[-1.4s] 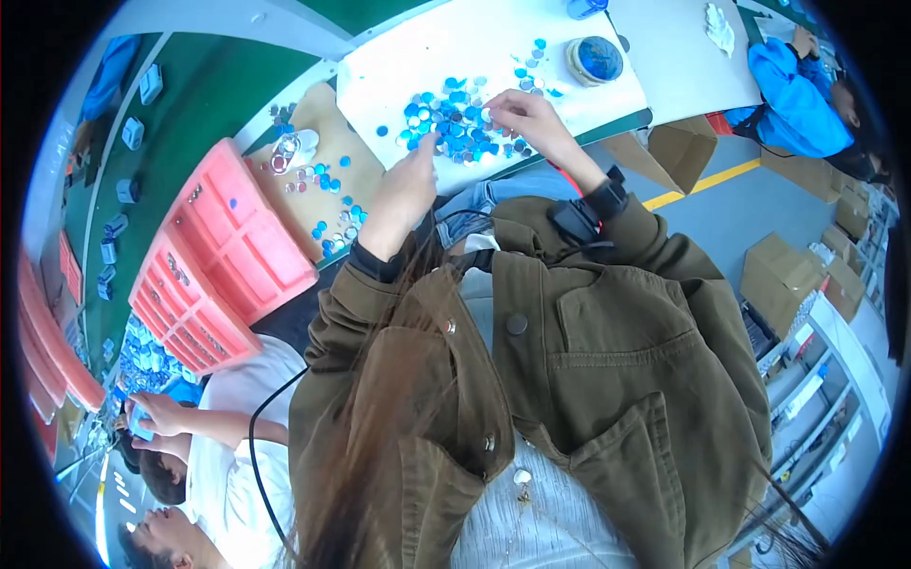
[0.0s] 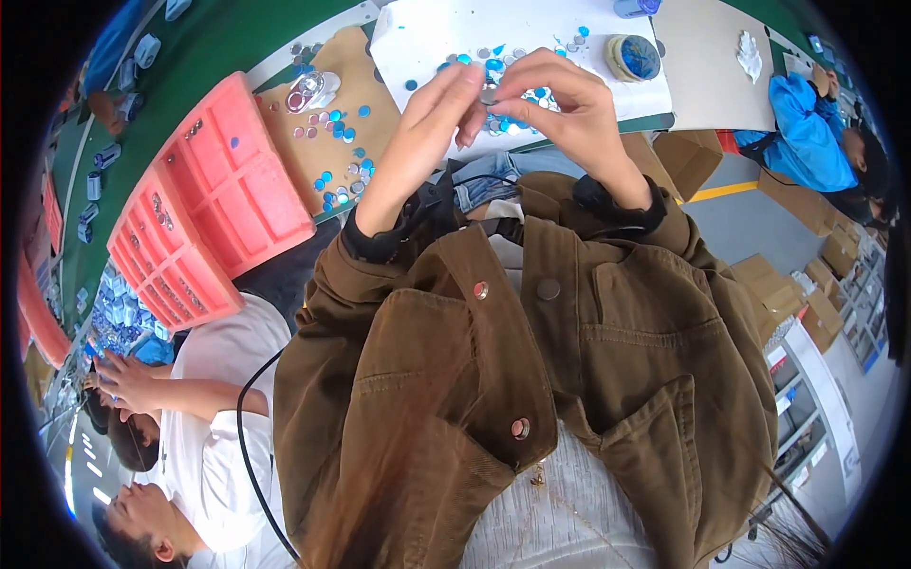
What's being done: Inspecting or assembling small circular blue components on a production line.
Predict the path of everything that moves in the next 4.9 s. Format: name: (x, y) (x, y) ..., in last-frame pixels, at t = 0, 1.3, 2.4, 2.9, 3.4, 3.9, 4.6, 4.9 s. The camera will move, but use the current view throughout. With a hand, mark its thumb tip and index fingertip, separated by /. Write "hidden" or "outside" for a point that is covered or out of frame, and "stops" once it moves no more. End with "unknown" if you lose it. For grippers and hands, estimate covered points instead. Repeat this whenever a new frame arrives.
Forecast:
small round mirror disc: (488, 97) (481, 110) (487, 105) (494, 106) (467, 100) (484, 104) (467, 112) (473, 114)
left hand: (471, 71)/(481, 106) (458, 85)/(473, 117) (467, 84)/(495, 115) (477, 88)/(489, 134) (466, 90)/(455, 140) (466, 82)/(491, 115) (457, 103)/(450, 149) (464, 105)/(455, 151)
right hand: (505, 111)/(502, 95) (516, 131)/(481, 120) (510, 120)/(493, 127) (515, 119)/(498, 128) (523, 106)/(510, 132) (508, 113)/(493, 142) (509, 118)/(513, 116) (495, 114)/(493, 116)

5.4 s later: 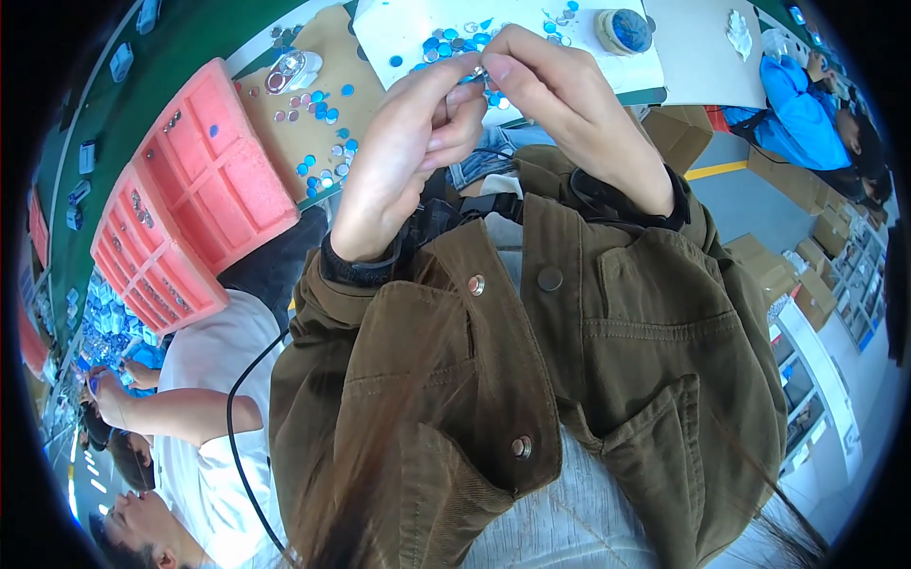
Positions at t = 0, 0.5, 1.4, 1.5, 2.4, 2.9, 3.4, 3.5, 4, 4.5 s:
small round mirror disc: (477, 71) (478, 68) (471, 61) (471, 60) (496, 84) (486, 70) (489, 74) (494, 75) (486, 73) (457, 45)
left hand: (463, 58)/(444, 114) (458, 56)/(452, 115) (453, 42)/(460, 97) (467, 45)/(475, 99) (489, 84)/(476, 99) (472, 82)/(463, 78) (463, 93)/(470, 79) (465, 93)/(476, 80) (467, 90)/(471, 81) (428, 45)/(442, 43)
right hand: (500, 67)/(497, 77) (506, 72)/(503, 72) (494, 61)/(482, 85) (498, 58)/(480, 84) (503, 79)/(521, 113) (510, 84)/(515, 70) (527, 95)/(521, 77) (524, 95)/(522, 80) (516, 81)/(511, 76) (472, 65)/(466, 93)

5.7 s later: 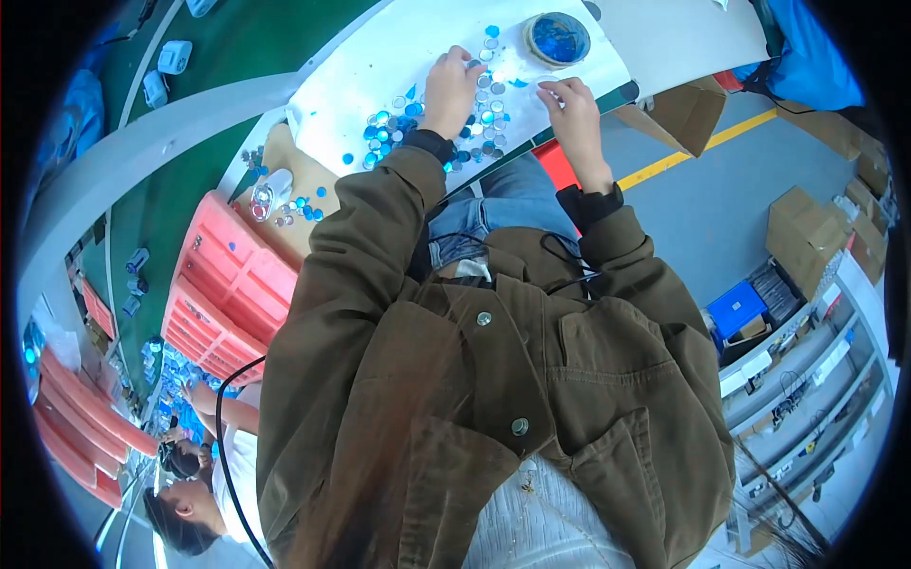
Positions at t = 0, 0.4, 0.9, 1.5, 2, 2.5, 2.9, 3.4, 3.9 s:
small round blue-filmed mirror disc: hidden (468, 68) (441, 93) (373, 220) (335, 305) (337, 326) (334, 314) (341, 297) (341, 301)
left hand: (487, 68)/(470, 63) (480, 70)/(462, 63) (434, 106)/(428, 91) (316, 231)/(363, 250) (304, 306)/(347, 307) (313, 314)/(356, 318) (310, 304)/(356, 305) (315, 303)/(356, 283) (313, 303)/(357, 296)
right hand: (547, 94)/(548, 84) (552, 86)/(551, 77) (456, 105)/(446, 86) (403, 212)/(372, 217) (370, 319)/(362, 299) (356, 353)/(349, 339) (356, 337)/(338, 327) (367, 319)/(355, 299) (365, 316)/(357, 303)

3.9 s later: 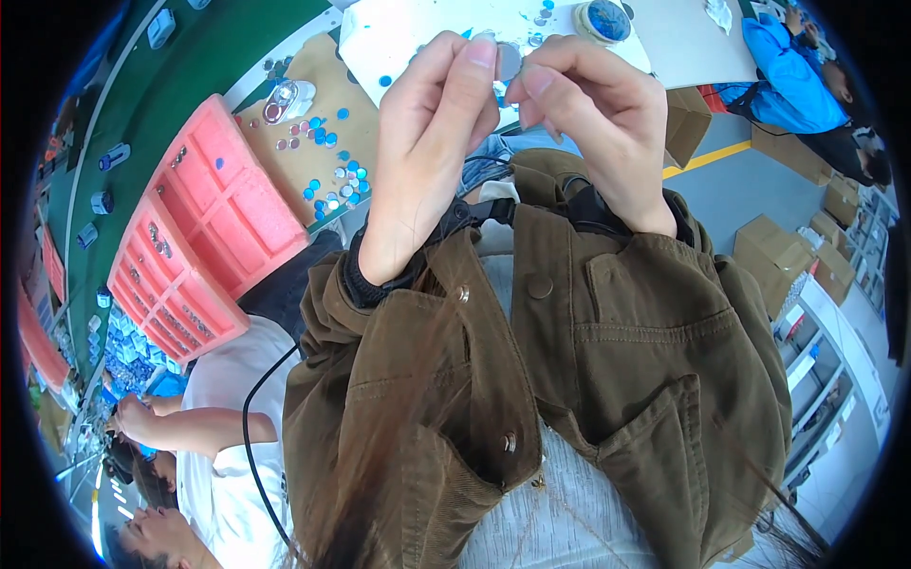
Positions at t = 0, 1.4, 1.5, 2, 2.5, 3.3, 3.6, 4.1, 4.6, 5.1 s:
small round silver disc: hidden hidden (438, 85) (432, 75) (463, 42) (481, 60) (481, 57) (479, 48) (473, 66) hidden
left hand: (480, 43)/(514, 75) (448, 42)/(478, 80) (416, 32)/(461, 48) (375, 29)/(425, 21) (453, 47)/(473, 66) (472, 70)/(470, 80) (463, 73)/(454, 77) (461, 49)/(484, 78) (467, 61)/(477, 85) (486, 92)/(471, 108)
right hand: (537, 82)/(510, 82) (517, 62)/(501, 69) (495, 47)/(492, 49) (448, 72)/(446, 47) (483, 39)/(475, 39) (488, 51)/(486, 53) (493, 46)/(483, 47) (493, 53)/(478, 48) (491, 68)/(474, 67) (595, 51)/(596, 47)

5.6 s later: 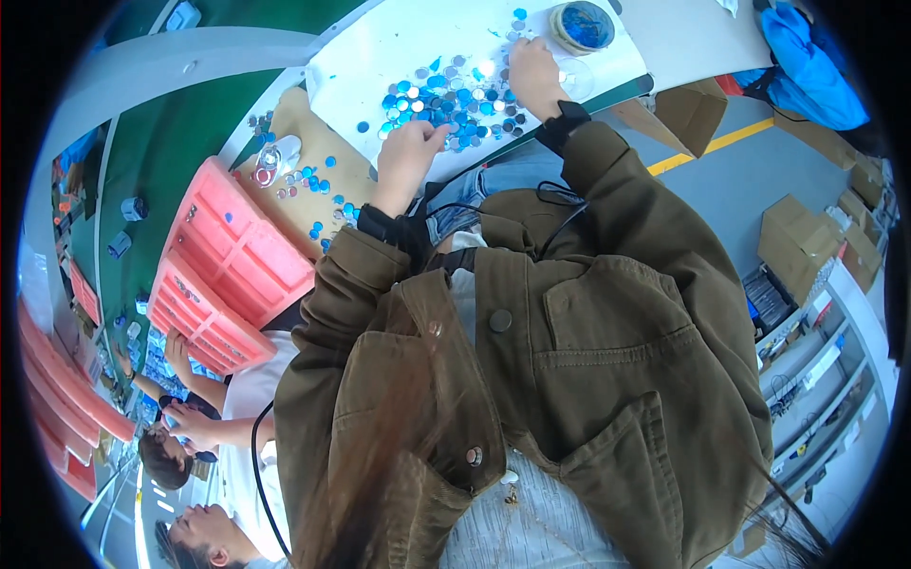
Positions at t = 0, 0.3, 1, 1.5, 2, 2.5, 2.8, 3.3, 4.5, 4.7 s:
small round mirror disc: hidden hidden (436, 114) (430, 135) (425, 141) (426, 140) (424, 142) (420, 152) stops
left hand: (448, 129)/(431, 149) (437, 116)/(424, 137) (414, 114)/(445, 129) (408, 141)/(435, 152) (394, 141)/(426, 158) (398, 138)/(430, 155) (395, 137)/(430, 153) (391, 149)/(424, 166) (403, 168)/(404, 169) (402, 171)/(407, 170)
right hand: (514, 60)/(520, 50) (510, 56)/(520, 43) (448, 105)/(444, 114) (443, 130)/(439, 132) (440, 138)/(435, 137) (447, 136)/(438, 137) (446, 130)/(431, 134) (430, 142)/(423, 159) (428, 156)/(420, 163) (427, 155)/(419, 162)

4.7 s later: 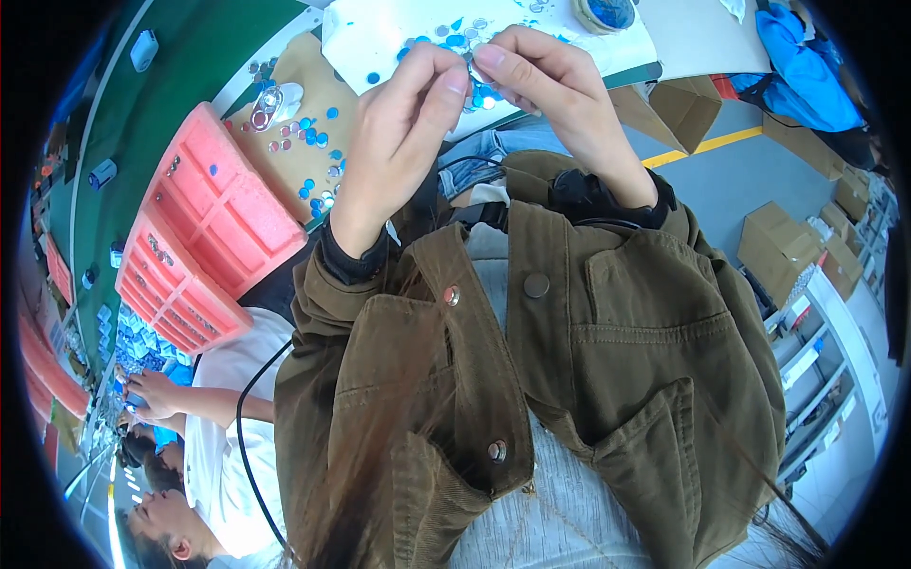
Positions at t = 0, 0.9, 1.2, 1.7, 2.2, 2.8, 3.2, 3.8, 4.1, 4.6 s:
small round mirror disc: (478, 67) (474, 77) (475, 59) (499, 37) hidden hidden hidden hidden hidden hidden
small round mirror disc: hidden hidden hidden hidden hidden (456, 32) (464, 54) (463, 85) (463, 100) (463, 105)
left hand: (457, 79)/(457, 83) (455, 85)/(445, 88) (467, 76)/(469, 94) (433, 68)/(429, 94) (431, 68)/(431, 90) (427, 55)/(433, 72) (436, 43)/(453, 71) (434, 67)/(455, 102) (433, 83)/(454, 117) (446, 99)/(439, 115)
right hand: (494, 61)/(474, 76) (488, 70)/(467, 82) (494, 57)/(475, 76) (498, 42)/(501, 33) (478, 34)/(473, 22) (465, 34)/(462, 28) (477, 56)/(461, 44) (481, 89)/(469, 66) (480, 100)/(468, 77) (479, 107)/(467, 83)

